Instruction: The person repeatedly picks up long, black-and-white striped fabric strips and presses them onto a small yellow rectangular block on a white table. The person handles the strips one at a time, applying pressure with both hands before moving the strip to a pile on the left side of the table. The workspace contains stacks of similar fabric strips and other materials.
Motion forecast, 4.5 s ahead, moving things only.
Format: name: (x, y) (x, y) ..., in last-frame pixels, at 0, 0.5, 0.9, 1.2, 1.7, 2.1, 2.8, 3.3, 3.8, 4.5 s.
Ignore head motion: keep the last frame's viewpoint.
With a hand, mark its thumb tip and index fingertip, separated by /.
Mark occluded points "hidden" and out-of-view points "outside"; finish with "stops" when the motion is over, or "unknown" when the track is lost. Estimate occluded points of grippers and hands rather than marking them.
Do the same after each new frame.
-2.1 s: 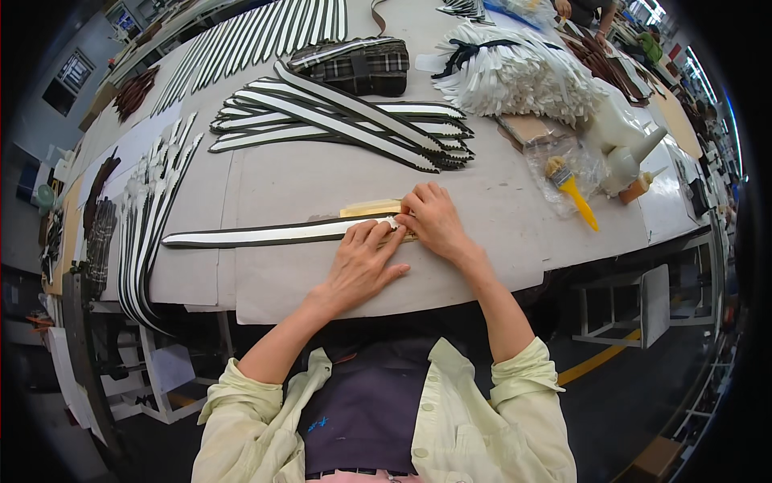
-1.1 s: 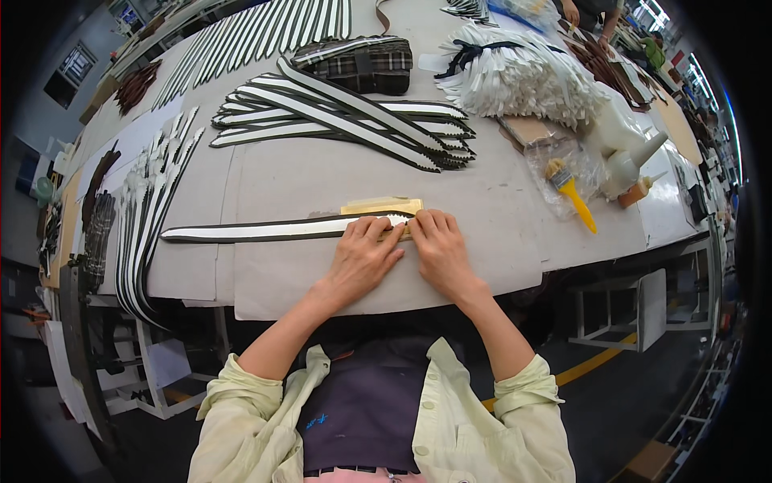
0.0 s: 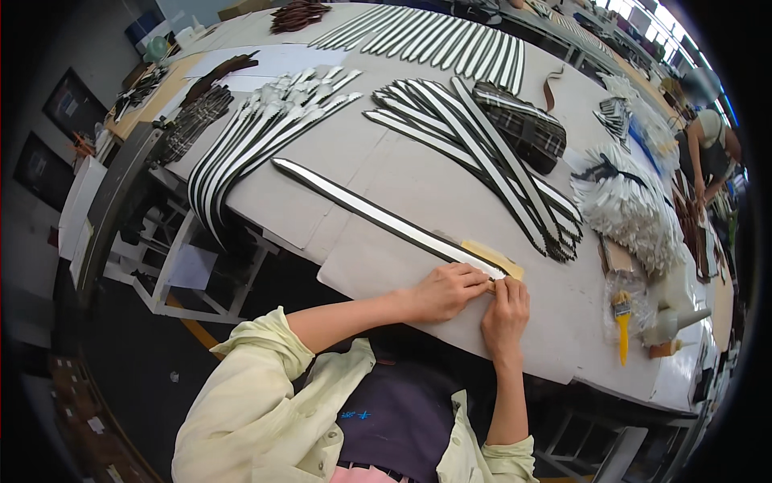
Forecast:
black-and-white striped fabric strip: (384, 219) (368, 221) (473, 154) (505, 145) (501, 156) stops
black-and-white striped fabric strip: hidden hidden hidden hidden (205, 167) (210, 162) (297, 298) (334, 229) (394, 221) (414, 227)
left hand: (473, 296)/(486, 284) (442, 265)/(455, 249) (386, 105)/(405, 79) (325, 122)/(325, 102) (224, 160)/(214, 159) (226, 159)/(216, 150) (325, 294)/(327, 282) (219, 224)/(222, 184) (484, 262)/(485, 255) (491, 267)/(493, 260)
right hand: (498, 297)/(498, 284) (498, 274)/(499, 263) (547, 237)/(545, 234) (556, 205)/(556, 200) (541, 258)/(542, 252) (529, 278)/(529, 270) (408, 283)/(404, 274) (490, 254)/(483, 250) (504, 285)/(502, 273) (486, 304)/(500, 283)

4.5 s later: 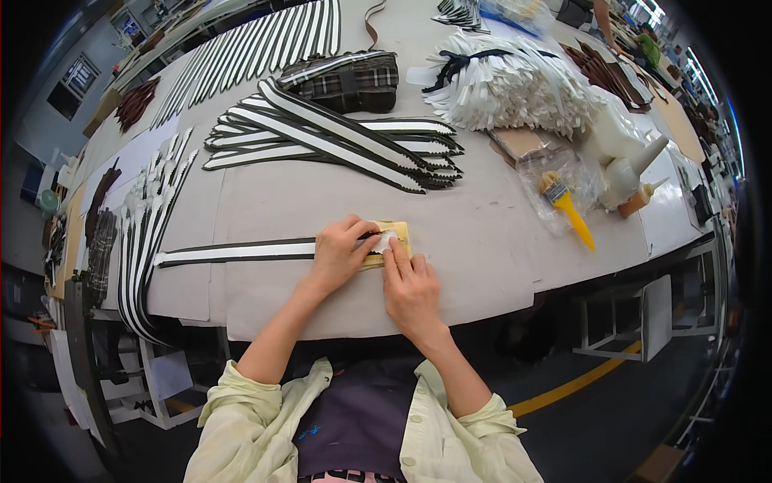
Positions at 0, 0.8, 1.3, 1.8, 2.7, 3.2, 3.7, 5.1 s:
left hand: (375, 238)/(373, 231) (362, 256)/(365, 231) (337, 260)/(353, 241) (382, 238)/(386, 227) (371, 253)/(385, 236) (367, 256)/(379, 235) (364, 259)/(375, 235) (379, 275)/(381, 250)
right hand: (391, 276)/(391, 249) (395, 271)/(397, 245) (398, 271)/(397, 246) (391, 259)/(391, 250) (398, 268)/(395, 246) (396, 271)/(392, 253) (395, 270)/(388, 251) (388, 243)/(391, 239)

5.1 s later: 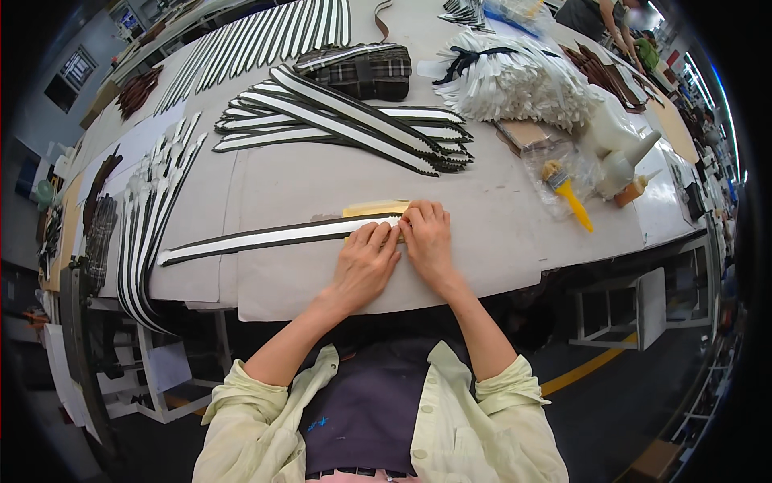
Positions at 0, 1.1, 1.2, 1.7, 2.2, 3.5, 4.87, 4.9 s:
black-and-white striped fabric strip: (282, 235) (288, 235) (289, 235) (285, 236) (284, 235) (176, 187) (291, 222) (293, 221)
left hand: (394, 254)/(397, 228) (395, 250)/(404, 227) (396, 249)/(404, 226) (395, 245)/(404, 224) (385, 249)/(393, 230) (58, 180)/(63, 165) (391, 216)/(388, 210) (391, 216)/(388, 210)
right hand: (401, 223)/(405, 219) (426, 233)/(420, 218) (427, 245)/(417, 225) (418, 243)/(413, 224) (411, 252)/(403, 228) (302, 228)/(313, 184) (426, 245)/(421, 227) (424, 250)/(418, 228)

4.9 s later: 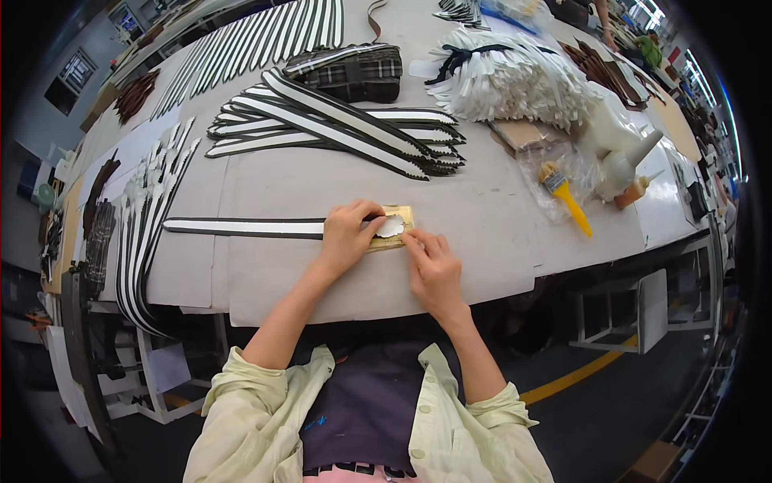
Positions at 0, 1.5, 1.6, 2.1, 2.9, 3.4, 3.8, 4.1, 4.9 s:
left hand: (382, 220)/(379, 215) (362, 238)/(370, 221) (359, 234)/(370, 218) (362, 241)/(362, 225) (376, 232)/(391, 218) (374, 240)/(385, 219) (377, 242)/(386, 221) (370, 244)/(378, 220) (366, 245)/(377, 224)
right hand: (414, 255)/(408, 234) (407, 258)/(403, 229) (408, 257)/(403, 229) (402, 246)/(401, 232) (406, 249)/(403, 231) (404, 254)/(400, 231) (402, 254)/(397, 234) (405, 253)/(398, 229) (392, 238)/(394, 229)

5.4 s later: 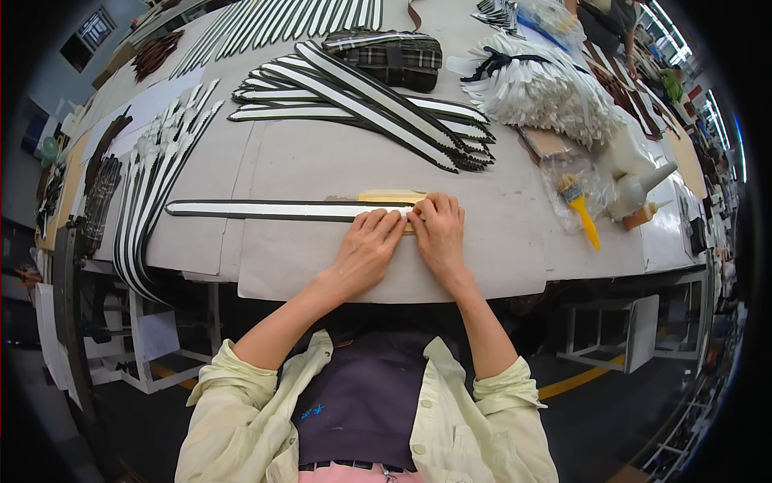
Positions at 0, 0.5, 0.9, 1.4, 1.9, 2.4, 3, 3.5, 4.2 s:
black-and-white striped fabric strip: (293, 210) (293, 210) (299, 209) (300, 209) (299, 209) (296, 210) (290, 210) (266, 214) (361, 80)
left hand: (386, 245)/(403, 217) (392, 248)/(408, 219) (400, 245)/(413, 219) (398, 243)/(419, 218) (401, 234)/(424, 215) (393, 240)/(411, 219) (395, 242)/(410, 226) (353, 217)/(358, 198) (187, 161)/(183, 145)
right hand: (412, 214)/(417, 212) (411, 209)/(422, 205) (416, 201)/(424, 199) (425, 214)/(429, 212) (437, 215)/(435, 207) (435, 238)/(429, 213) (423, 249)/(417, 221) (402, 212)/(398, 198) (466, 125)/(464, 113)

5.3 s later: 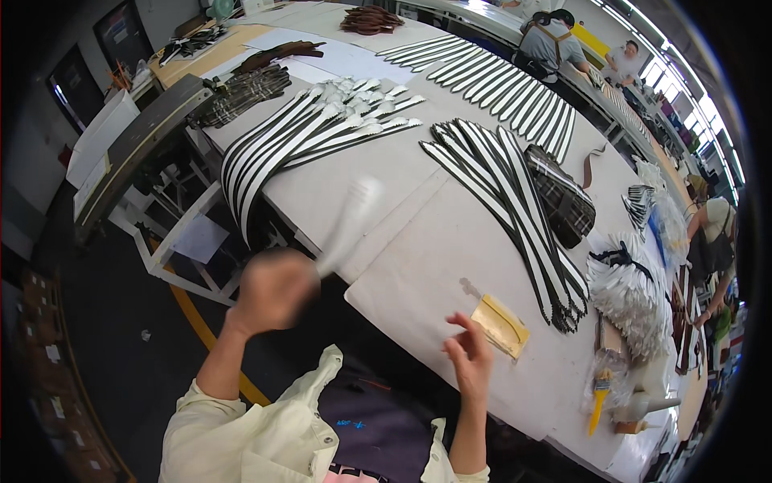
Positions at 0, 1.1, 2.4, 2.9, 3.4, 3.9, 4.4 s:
black-and-white striped fabric strip: (302, 280) (439, 261) (444, 276) (440, 274) (435, 270) stops
left hand: (305, 280)/(306, 265) (499, 322)/(500, 313) (480, 325)/(498, 316) (468, 317)/(486, 312) (506, 326)/(515, 324) (495, 324)/(509, 327) (489, 331)/(508, 327)
right hand: (453, 340)/(458, 316) (503, 354)/(510, 342) (489, 357)/(511, 338) (494, 354)/(510, 340) (502, 351)/(505, 342) (501, 352)/(505, 340) (496, 356)/(507, 340)

